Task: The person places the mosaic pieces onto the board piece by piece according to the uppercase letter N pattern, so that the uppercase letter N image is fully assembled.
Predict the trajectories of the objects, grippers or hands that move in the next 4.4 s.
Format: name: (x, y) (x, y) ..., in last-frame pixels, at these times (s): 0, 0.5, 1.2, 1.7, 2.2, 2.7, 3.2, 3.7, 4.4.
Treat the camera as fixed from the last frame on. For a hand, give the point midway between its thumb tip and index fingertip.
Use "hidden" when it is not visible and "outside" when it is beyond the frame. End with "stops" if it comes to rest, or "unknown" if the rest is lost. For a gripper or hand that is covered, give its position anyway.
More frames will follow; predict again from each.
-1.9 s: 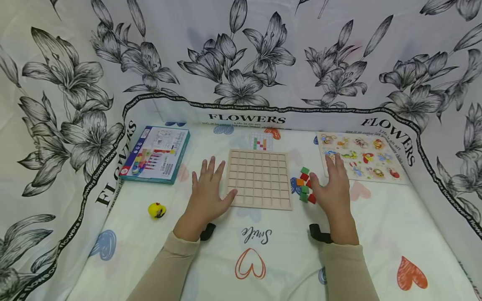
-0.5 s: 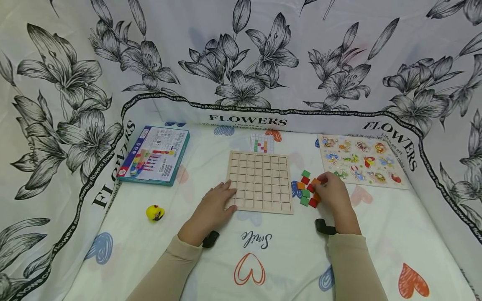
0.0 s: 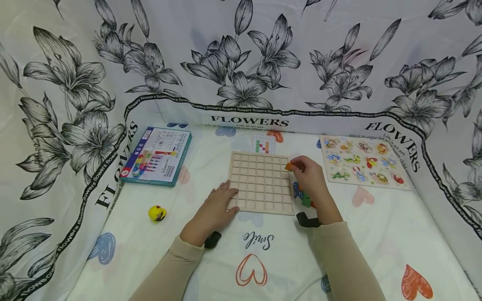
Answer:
orange square tile: (290, 167) (269, 170) stops
orange square tile: (319, 198) (319, 198) (319, 198) (319, 198) (319, 198) (315, 197) (315, 197) (288, 177) (269, 179)
right hand: (287, 165) (266, 168) (263, 172) (294, 175) (317, 199) (308, 198) (309, 199) (285, 176) (265, 178)

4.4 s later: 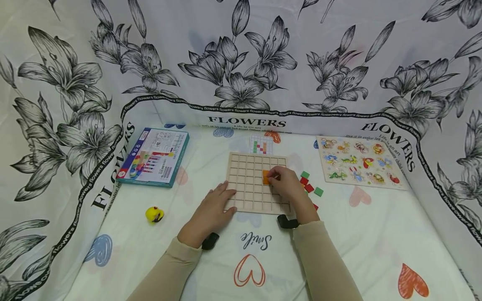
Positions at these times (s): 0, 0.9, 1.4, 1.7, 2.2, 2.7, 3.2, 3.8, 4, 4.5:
orange square tile: hidden hidden (301, 186) (301, 187) (300, 187) (269, 187) stops
right hand: (263, 179) (269, 177) (295, 186) (296, 187) (296, 187) (267, 186) (263, 186) (263, 188) (263, 189) (272, 183)

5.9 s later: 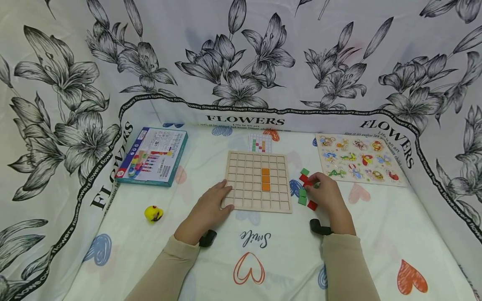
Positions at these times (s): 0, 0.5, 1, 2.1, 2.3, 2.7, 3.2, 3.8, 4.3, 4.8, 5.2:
red square tile: (309, 182) (282, 183) (266, 193) stops
red square tile: (304, 178) (304, 178) (304, 178) (304, 178) (304, 178) (303, 178) (303, 177) (272, 176) (256, 184) stops
right hand: (302, 186) (279, 184) (262, 193) (268, 189) (295, 177) (301, 178) (300, 180) (270, 176) (251, 184) stops

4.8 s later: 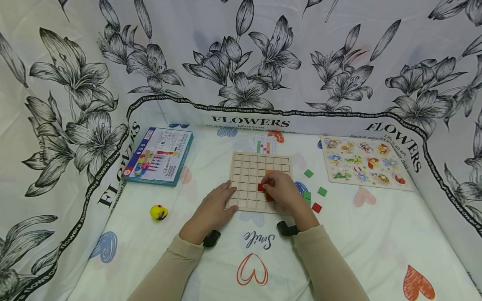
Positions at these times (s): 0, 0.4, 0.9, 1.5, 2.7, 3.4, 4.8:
red square tile: (317, 207) (317, 207) (317, 207) (318, 206) (270, 179) (253, 179) (253, 179)
right hand: (256, 186) (255, 187) (273, 181) (310, 209) (265, 179) (247, 176) (289, 177)

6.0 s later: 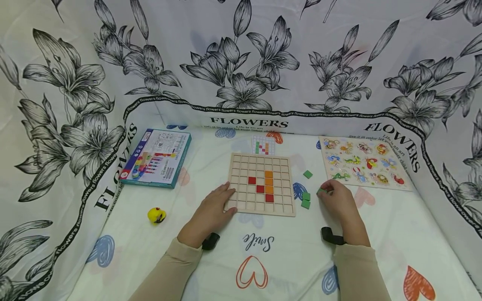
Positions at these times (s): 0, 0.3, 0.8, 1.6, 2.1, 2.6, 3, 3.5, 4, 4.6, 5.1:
green square tile: (320, 191) (297, 183) (248, 170) (243, 172) stops
green square tile: (308, 174) (308, 174) (308, 174) (308, 174) (308, 174) (307, 174) (307, 174) (309, 175) (300, 172) (246, 175) (242, 180)
right hand: (315, 191) (293, 181) (243, 169) (238, 171) (238, 170) (293, 159) (304, 174) (307, 176) (296, 171) (242, 174) (238, 179)

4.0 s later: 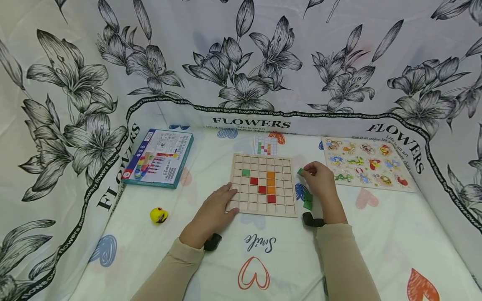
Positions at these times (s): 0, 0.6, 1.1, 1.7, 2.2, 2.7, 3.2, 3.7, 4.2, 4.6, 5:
green square tile: (302, 172) (248, 176) (244, 180) stops
green square tile: (309, 197) (309, 197) (309, 197) (309, 197) (309, 197) (309, 197) (309, 197) (296, 191) (262, 182) (244, 185) (244, 188)
right hand: (299, 172) (244, 174) (240, 179) (242, 180) (285, 179) (304, 195) (304, 197) (293, 190) (257, 181) (239, 182) (239, 186)

